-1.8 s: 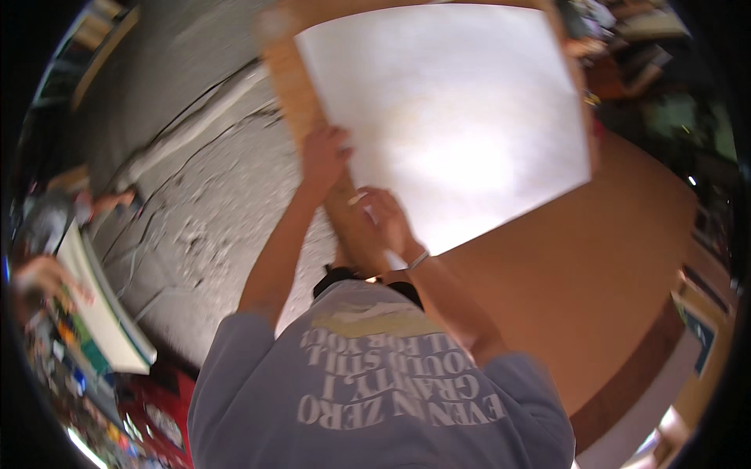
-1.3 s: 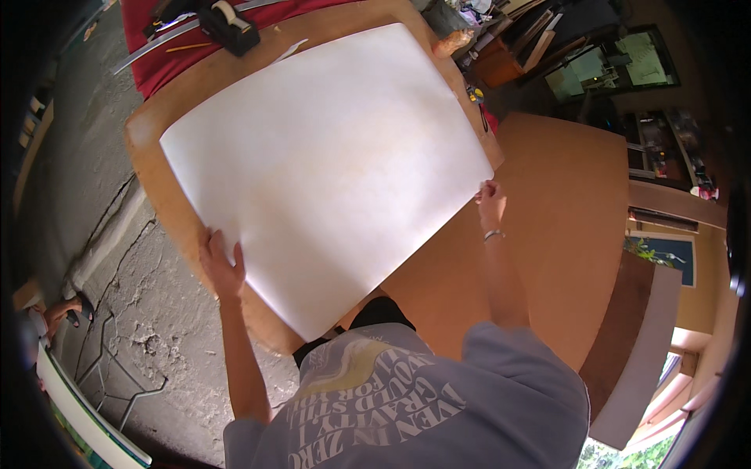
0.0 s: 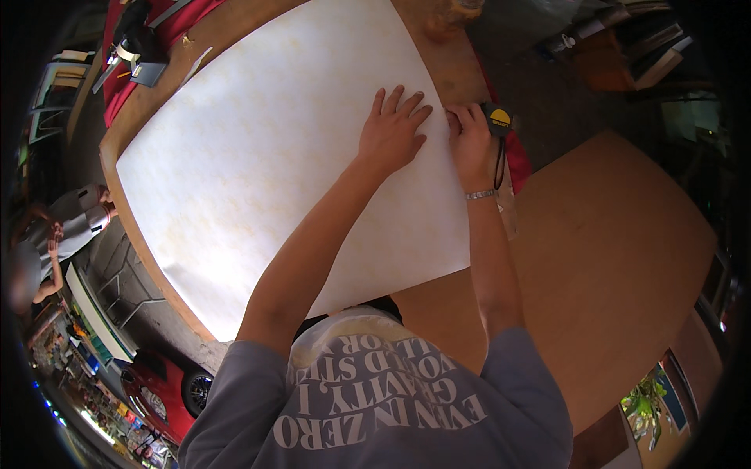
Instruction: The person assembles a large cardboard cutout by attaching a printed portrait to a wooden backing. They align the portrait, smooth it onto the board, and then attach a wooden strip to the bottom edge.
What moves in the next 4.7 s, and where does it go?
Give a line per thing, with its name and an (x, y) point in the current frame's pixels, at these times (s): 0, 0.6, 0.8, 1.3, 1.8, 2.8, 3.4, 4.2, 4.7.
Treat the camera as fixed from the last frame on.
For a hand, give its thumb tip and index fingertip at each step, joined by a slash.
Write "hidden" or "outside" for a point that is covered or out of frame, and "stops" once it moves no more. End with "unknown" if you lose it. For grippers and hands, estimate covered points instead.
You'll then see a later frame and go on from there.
large printed portrait sheet: (299, 158) (299, 158) (299, 158) (299, 158) (299, 158) (253, 214) (149, 154) (37, 177) (77, 179)
left hand: (421, 135)/(428, 107) (420, 134)/(429, 108) (419, 134)/(429, 108) (419, 133)/(430, 107) (447, 265)/(456, 245) (436, 461)/(426, 462) unknown
right hand: (451, 115)/(451, 108) (452, 113)/(453, 110) (455, 115)/(456, 111) (499, 154)/(504, 148) (510, 165)/(515, 168) (428, 161)/(449, 118) unknown

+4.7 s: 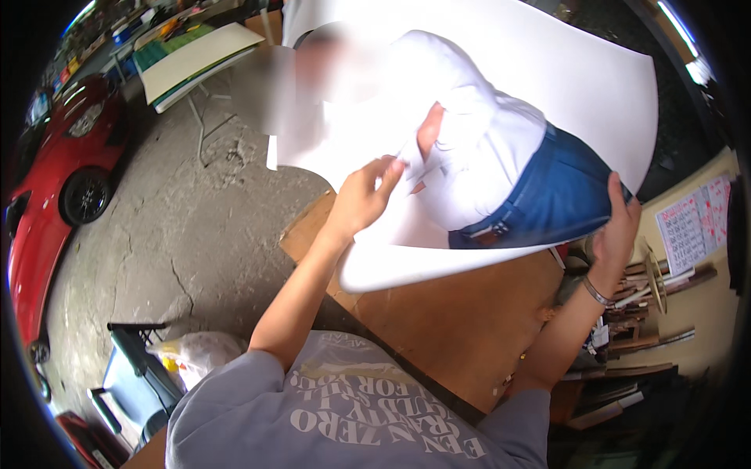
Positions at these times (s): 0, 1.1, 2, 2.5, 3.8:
large printed portrait sheet: (464, 141) (458, 140) (426, 146) (364, 148) (241, 84)
left hand: (411, 167)/(406, 170) (352, 245)/(368, 259) (350, 292)/(348, 297) (260, 277)/(257, 282) (120, 136)/(122, 139)
right hand: (615, 171)/(606, 171) (567, 205)/(556, 201) (552, 202)/(553, 204) (518, 192)/(527, 197) (259, 143)/(263, 147)

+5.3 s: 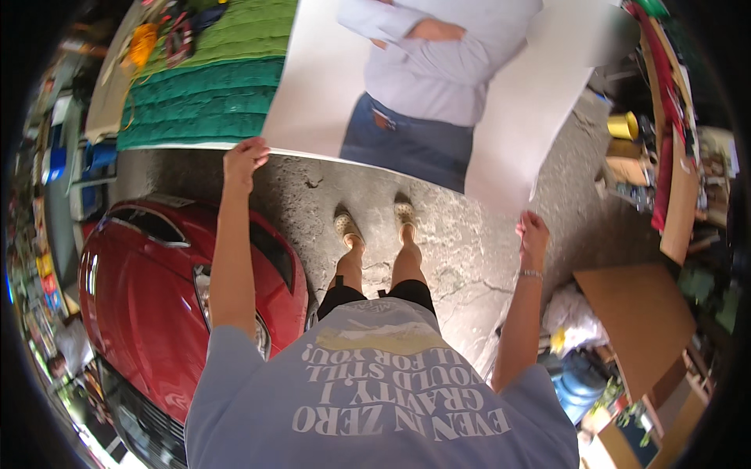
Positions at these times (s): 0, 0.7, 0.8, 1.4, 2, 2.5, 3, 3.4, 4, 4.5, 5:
large printed portrait sheet: (434, 33) (425, 80) (422, 82) (414, 89) (414, 96) (422, 96) (428, 98) (412, 116) (405, 119) stops
left hand: (262, 142)/(261, 141) (250, 123)/(251, 122) (248, 125)/(249, 124) (250, 131)/(252, 130) (257, 131)/(256, 131) (263, 132)/(262, 133) (265, 134)/(265, 136) (258, 134)/(258, 134) (252, 133)/(252, 134) stops

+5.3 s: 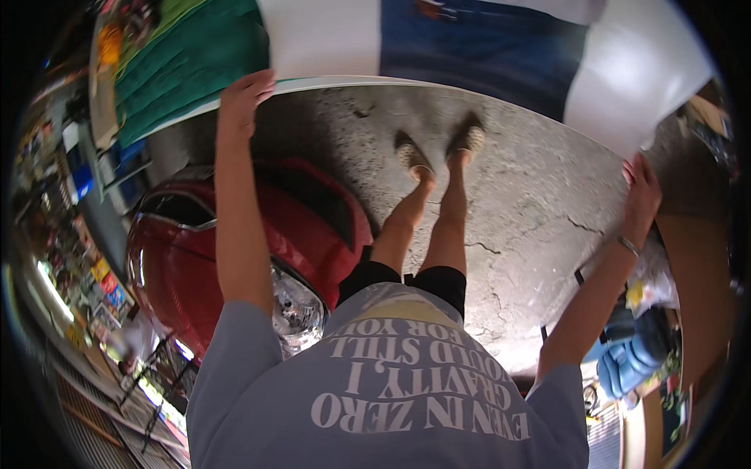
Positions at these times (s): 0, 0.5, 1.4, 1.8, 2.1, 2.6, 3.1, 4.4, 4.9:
large printed portrait sheet: (487, 21) (498, 17) (498, 2) (492, 13) (495, 8) (496, 8) (479, 30) (483, 43) (502, 9)
right hand: (637, 157)/(634, 153) (638, 158)/(637, 152) (639, 160)/(637, 154) (636, 159)/(635, 154) (637, 159)/(636, 153) (637, 159)/(637, 154) (631, 155)/(630, 151) (637, 162)/(637, 157) (652, 166)/(649, 160)

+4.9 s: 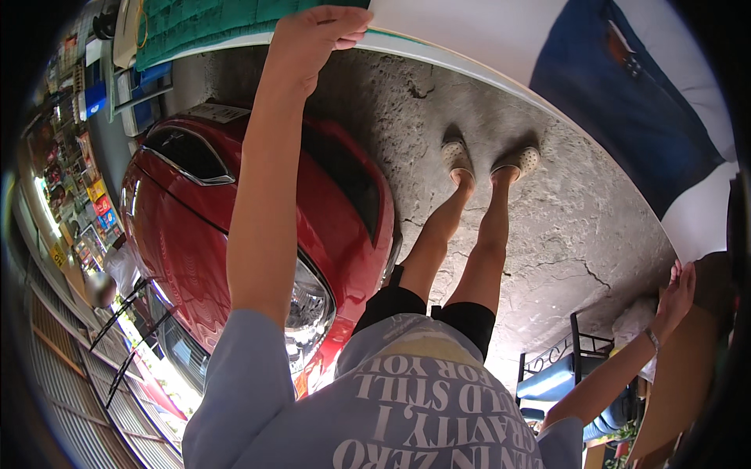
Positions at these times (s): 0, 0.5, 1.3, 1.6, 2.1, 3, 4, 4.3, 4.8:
large printed portrait sheet: (645, 70) (647, 66) (648, 64) (623, 54) (630, 52) hidden hidden hidden (645, 1)
left hand: (358, 14)/(360, 18) (365, 16)/(360, 13) (404, 40)/(436, 19) (520, 101)/(541, 87) (597, 190)/(610, 175) (611, 198)/(641, 179) (607, 163)/(636, 135) (613, 161)/(638, 121) (621, 130)/(638, 90)
right hand: (689, 266)/(687, 258) (690, 269)/(689, 261) (683, 258)/(689, 258) (683, 258)/(685, 255) (682, 258)/(684, 254) (629, 208)/(661, 188) (630, 197)/(659, 176) (618, 156)/(642, 125) (619, 132)/(641, 99)

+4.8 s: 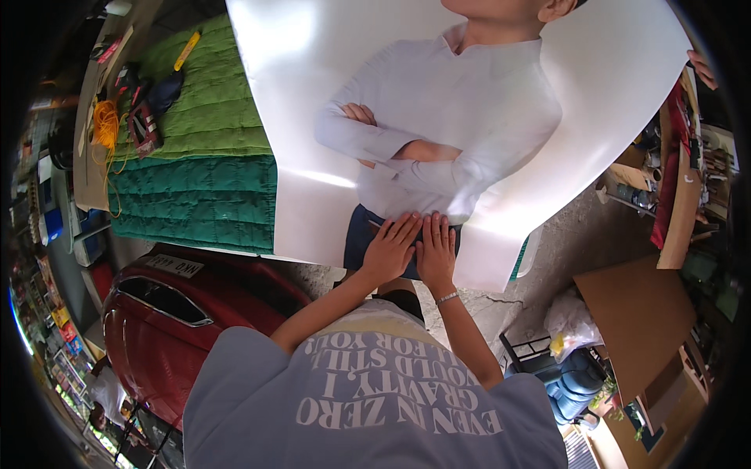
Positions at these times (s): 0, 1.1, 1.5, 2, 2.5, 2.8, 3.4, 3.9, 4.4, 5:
left hand: (412, 247)/(419, 219) (312, 205)/(292, 179) (369, 195)/(370, 166) (401, 196)/(408, 168) (376, 195)/(374, 166) (388, 153)/(392, 126) (401, 136)/(405, 108) (402, 143)/(401, 112) (376, 116)/(371, 87) (359, 86)/(356, 59)
right hand: (418, 243)/(428, 217) (487, 225)/(516, 218) (437, 200)/(453, 175) (419, 197)/(429, 170) (446, 204)/(465, 183) (454, 160)/(470, 135) (453, 143)/(465, 116) (461, 153)/(482, 131) (480, 140)/(500, 119) (496, 112)/(515, 96)

